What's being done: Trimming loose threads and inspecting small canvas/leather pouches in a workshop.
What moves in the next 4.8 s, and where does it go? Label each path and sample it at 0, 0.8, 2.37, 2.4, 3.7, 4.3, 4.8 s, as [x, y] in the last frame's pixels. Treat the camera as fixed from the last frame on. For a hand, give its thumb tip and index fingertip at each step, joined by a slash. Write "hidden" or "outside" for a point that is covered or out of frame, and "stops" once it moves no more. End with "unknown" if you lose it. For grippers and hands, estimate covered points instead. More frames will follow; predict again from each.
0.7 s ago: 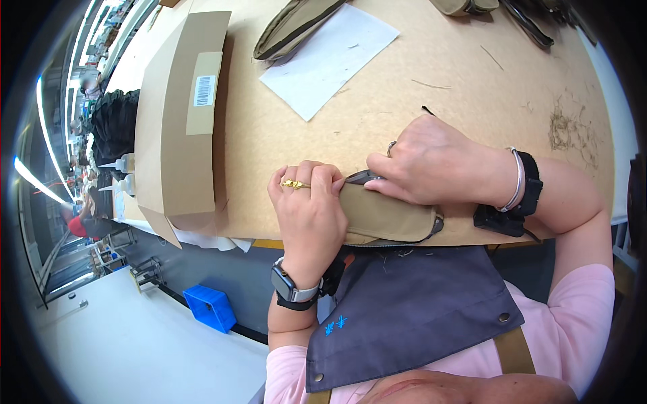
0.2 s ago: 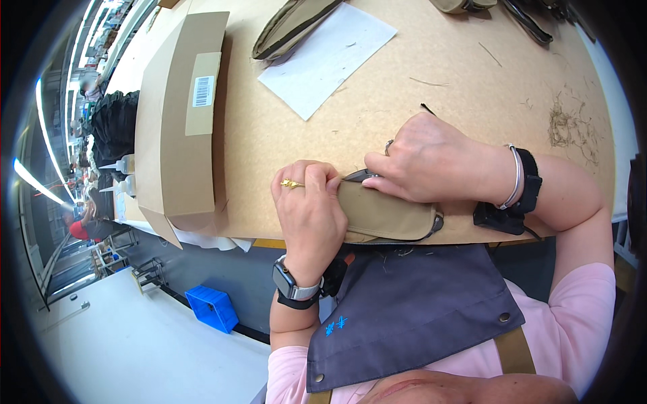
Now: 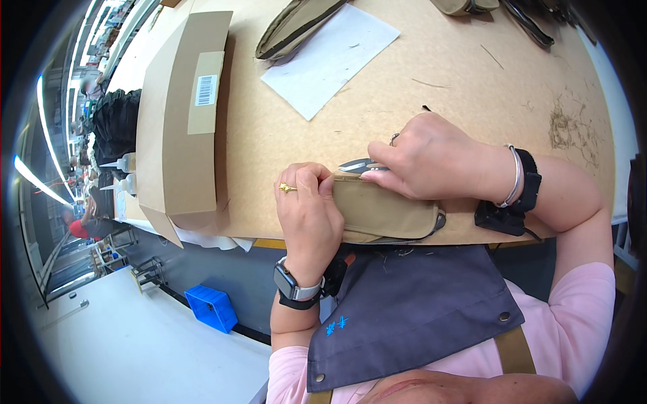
khaki canvas pouch: [380, 209] [382, 210] [382, 209] [382, 209] [360, 189] [337, 184] [348, 195]
black thread snips: [366, 166] [370, 174] [370, 174] [370, 174] [396, 99] [408, 127] [431, 105]
left hand: [324, 179]/[325, 178] [331, 177]/[333, 176] [335, 175]/[335, 175] [335, 174]/[334, 175] [293, 183]/[292, 190] [266, 181]/[273, 189] [300, 211]/[328, 202]
right hand: [371, 181]/[398, 162] [372, 189]/[402, 167] [372, 187]/[402, 167] [372, 187]/[402, 167] [377, 124]/[395, 124] [403, 155]/[413, 159] [435, 163]/[425, 135]

